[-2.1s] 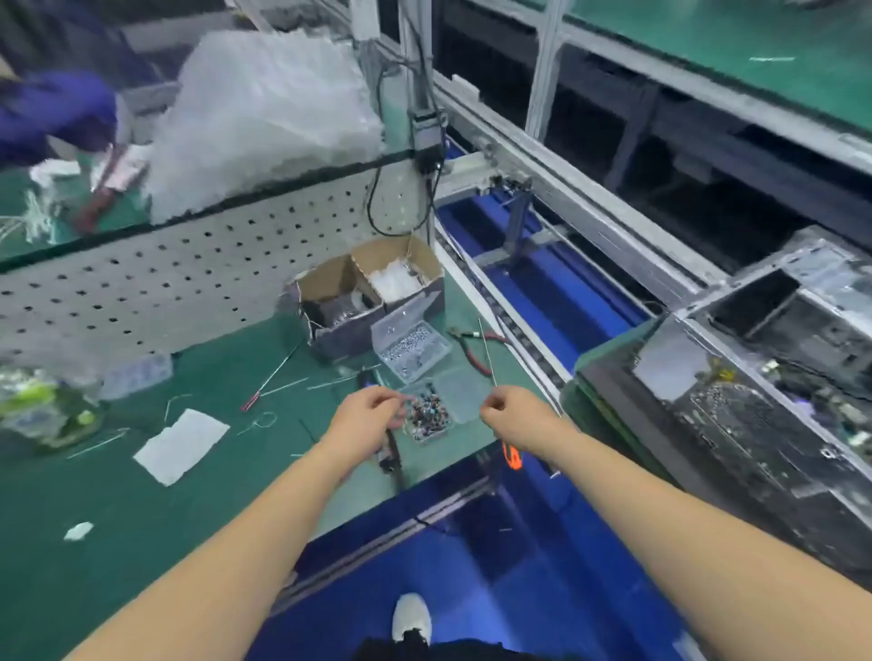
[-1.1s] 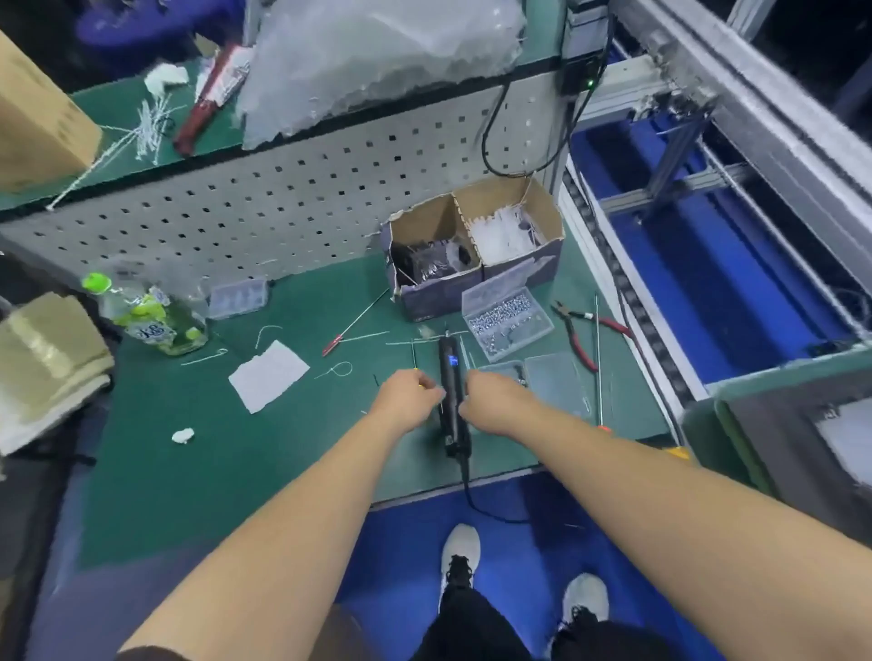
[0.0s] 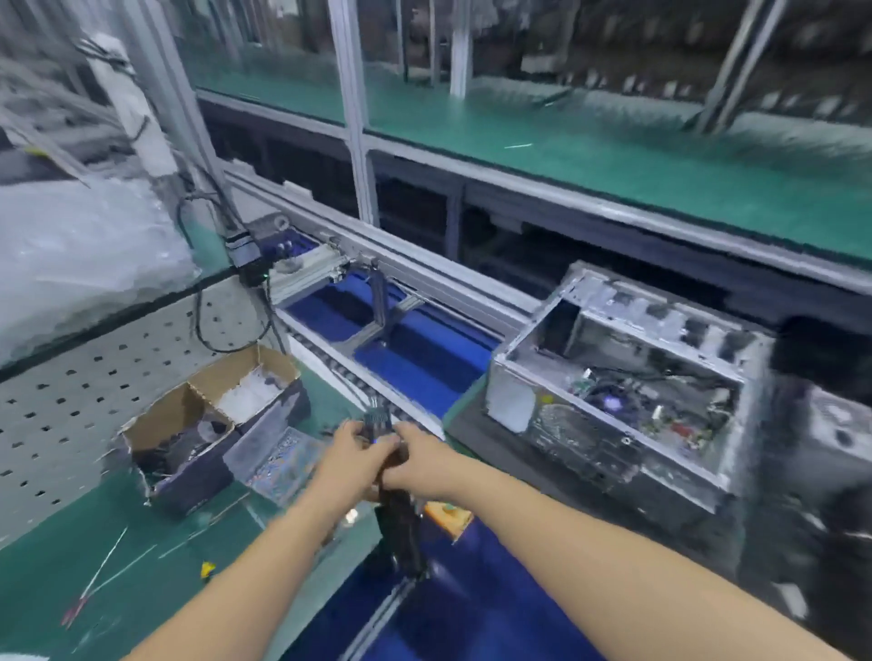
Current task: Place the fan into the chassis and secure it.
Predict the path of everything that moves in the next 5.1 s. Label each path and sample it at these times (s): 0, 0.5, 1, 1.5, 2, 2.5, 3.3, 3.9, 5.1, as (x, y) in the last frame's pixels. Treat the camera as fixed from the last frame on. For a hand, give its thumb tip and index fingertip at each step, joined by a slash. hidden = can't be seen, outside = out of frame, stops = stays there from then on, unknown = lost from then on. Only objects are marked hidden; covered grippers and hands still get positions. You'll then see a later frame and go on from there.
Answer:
black corded electric screwdriver: (394, 497) (652, 467) (788, 540) (826, 547) (840, 565) (810, 548) (626, 384) (563, 350) (528, 347)
black square case fan: hidden hidden hidden hidden hidden outside (737, 351) (650, 299) (613, 322)
left hand: (395, 442)/(382, 440) (700, 394)/(667, 393) outside/(871, 468) outside outside outside/(855, 474) (685, 322)/(683, 316) (646, 284)/(645, 278) (601, 298)/(607, 287)
right hand: (387, 480)/(386, 442) (704, 440)/(684, 441) outside outside outside outside (765, 336)/(756, 344) (675, 298)/(652, 308) (640, 310)/(591, 291)

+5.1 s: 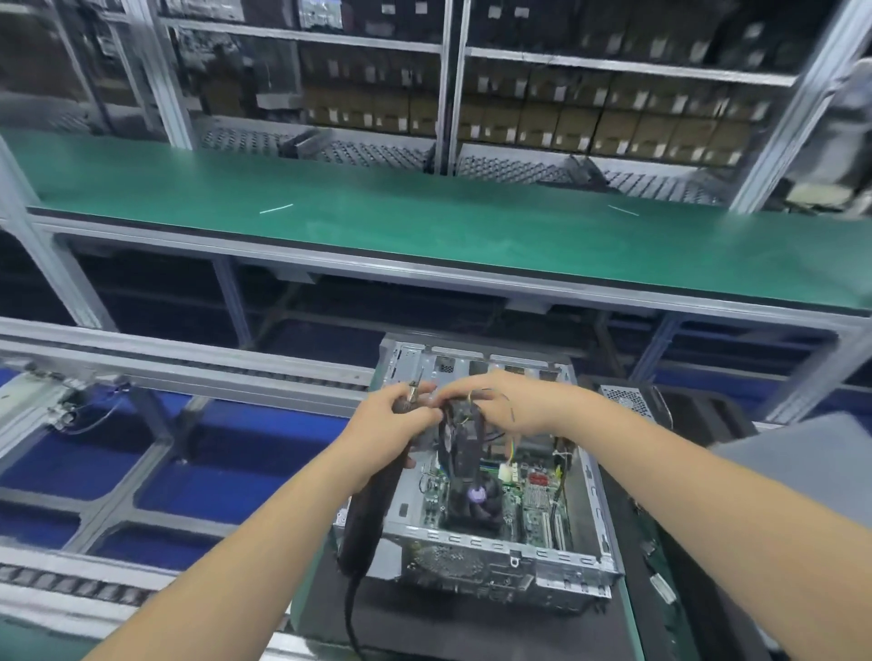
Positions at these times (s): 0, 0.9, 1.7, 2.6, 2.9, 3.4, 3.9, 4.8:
black corded electric screwdriver: (376, 491) (389, 490) (371, 524) (381, 613) (377, 608) (393, 618) (417, 613) (592, 621)
black square case fan: (461, 433) (468, 446) (467, 490) (454, 518) (455, 519) hidden hidden hidden
left hand: (440, 412)/(440, 391) (461, 420)/(451, 407) (463, 467)/(455, 454) (439, 541)/(426, 542) (436, 544)/(438, 543) (439, 539)/(420, 552) (459, 549)/(449, 548) (484, 485)/(479, 512)
right hand: (481, 410)/(426, 404) (488, 412)/(485, 416) (479, 463)/(477, 455) (460, 526)/(461, 536) (469, 522)/(474, 535) (447, 496)/(437, 513) (454, 498)/(448, 503) (565, 482)/(560, 492)

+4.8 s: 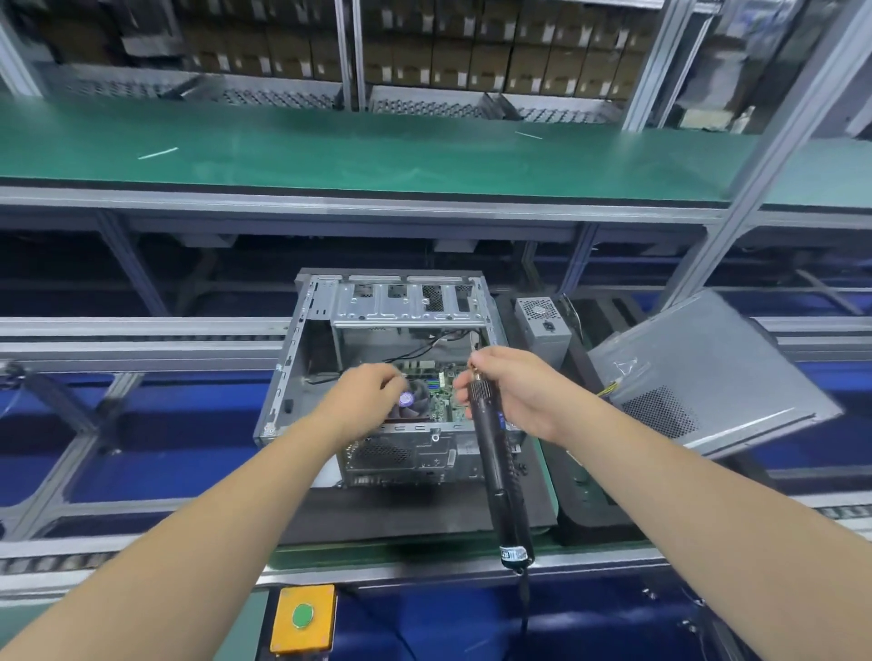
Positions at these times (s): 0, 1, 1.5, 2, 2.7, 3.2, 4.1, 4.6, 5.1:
black corded electric screwdriver: (497, 463) (578, 434) (625, 450) (615, 459) (622, 411) (521, 370) (465, 395) (476, 400) (472, 414)
left hand: (402, 380)/(399, 403) (536, 341)/(548, 357) (537, 444)/(539, 440) (520, 464)/(519, 457) (540, 325)/(549, 336) (448, 278)/(450, 293) (391, 285)/(383, 307) (428, 306)/(431, 313) (399, 324)/(407, 340)
right hand: (468, 359)/(465, 368) (549, 334)/(540, 355) (578, 381)/(583, 398) (554, 394)/(562, 411) (561, 341)/(562, 358) (454, 301)/(460, 318) (392, 308)/(400, 325) (415, 317)/(419, 297) (433, 388)/(444, 390)

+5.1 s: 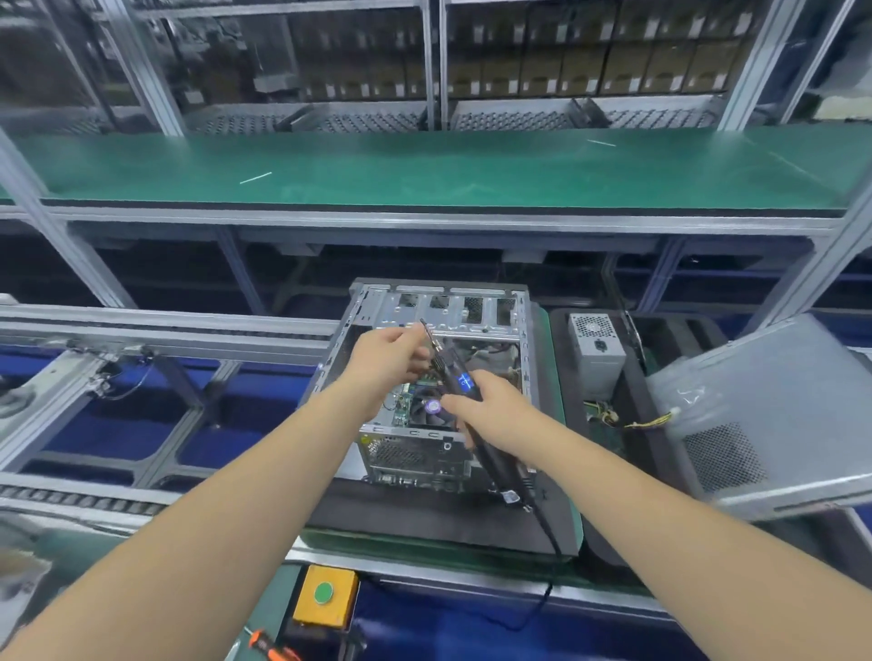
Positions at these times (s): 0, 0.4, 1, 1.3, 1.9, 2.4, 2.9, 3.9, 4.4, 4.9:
black corded electric screwdriver: (480, 425) (511, 471) (479, 501) (480, 530) (469, 590) (449, 601) (439, 588) (432, 590) (432, 587) (426, 581)
black square case fan: hidden hidden (400, 444) (400, 444) (402, 416) (400, 449) stops
left hand: (419, 333)/(427, 348) (409, 456)/(395, 455) (421, 404)/(409, 421) (420, 397)/(399, 417) (404, 384)/(394, 400) (416, 406)/(393, 422) (422, 416)/(415, 430) (418, 417)/(427, 423) (424, 422)/(426, 428) (422, 424)/(427, 424)
right hand: (442, 396)/(456, 399) (476, 433)/(482, 424) (448, 459)/(457, 461) (445, 485)/(463, 488) (435, 535)/(452, 532) (413, 557)/(431, 547) (409, 571)/(435, 520) (408, 568)/(420, 532) (409, 562)/(424, 527) (400, 549)/(421, 514)

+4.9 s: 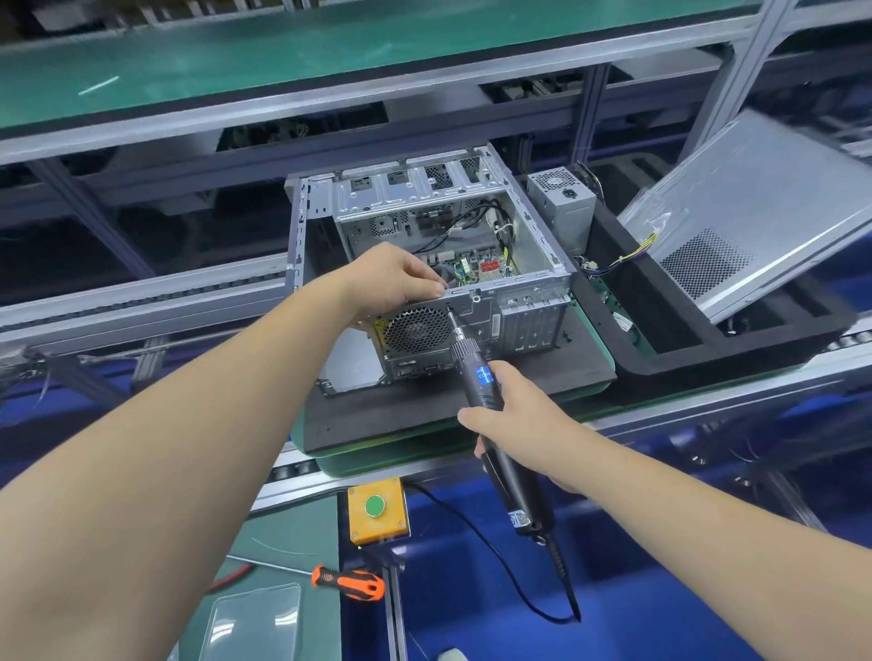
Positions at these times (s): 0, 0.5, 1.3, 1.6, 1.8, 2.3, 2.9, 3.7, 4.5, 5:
black corded electric screwdriver: (499, 435) (501, 433) (506, 431) (502, 433) (507, 426) (498, 425) (494, 425) (506, 414) (569, 355) (618, 290)
left hand: (438, 288)/(441, 290) (440, 286)/(443, 289) (441, 287)/(447, 289) (453, 298)/(448, 295) (454, 301)/(447, 293) (428, 277)/(446, 293) (425, 284)/(447, 292) (417, 290)/(452, 292) (447, 306)/(445, 287) (471, 297)/(448, 293)
right hand: (462, 412)/(467, 378) (461, 408)/(467, 389) (463, 384)/(477, 370) (461, 425)/(479, 397) (470, 406)/(469, 389) (462, 456)/(469, 373) (460, 449)/(460, 383) (480, 452)/(482, 356) (537, 378)/(526, 309) (586, 299)/(593, 243)

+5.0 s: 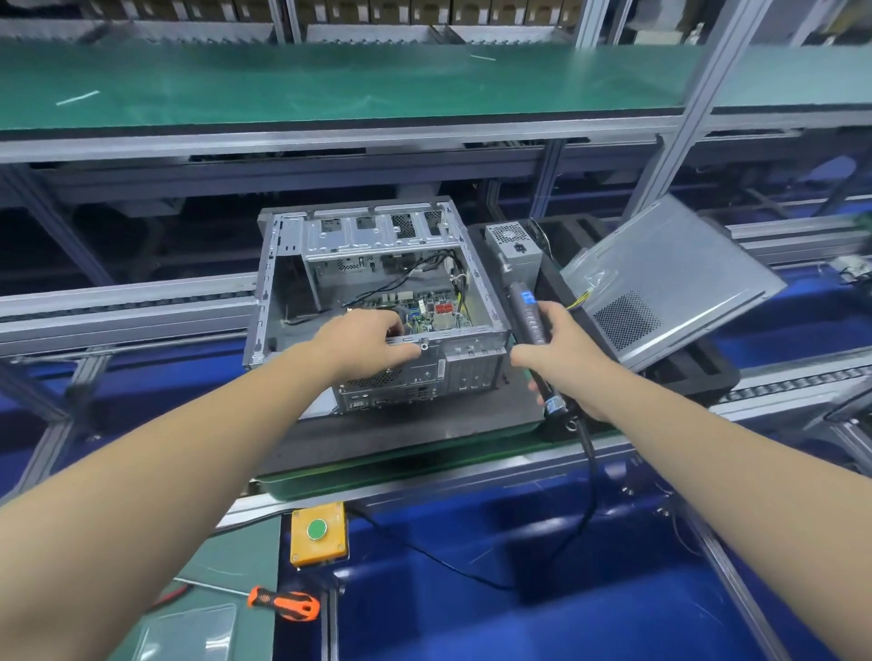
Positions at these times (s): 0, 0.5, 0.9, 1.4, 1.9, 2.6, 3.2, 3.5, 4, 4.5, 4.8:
black corded electric screwdriver: (538, 352) (585, 346) (572, 350) (582, 339) (570, 299) (542, 295) (530, 290) (531, 294) (520, 300) stops
left hand: (418, 345)/(400, 338) (517, 404)/(520, 387) (507, 405)/(500, 380) (534, 344)/(534, 341) (490, 235)/(485, 239) (429, 225)/(423, 236) (421, 210)/(434, 223) (424, 209)/(437, 224) (427, 228)/(439, 238) (417, 215)/(422, 227) (414, 222)/(420, 233)
right hand: (512, 357)/(522, 309) (572, 352)/(565, 315) (566, 364)/(548, 324) (584, 358)/(554, 320) (558, 302)/(537, 267) (526, 302)/(507, 254) (518, 301)/(499, 241) (518, 303)/(501, 239) (505, 305)/(486, 249) (503, 304)/(482, 245) (499, 304)/(478, 244)

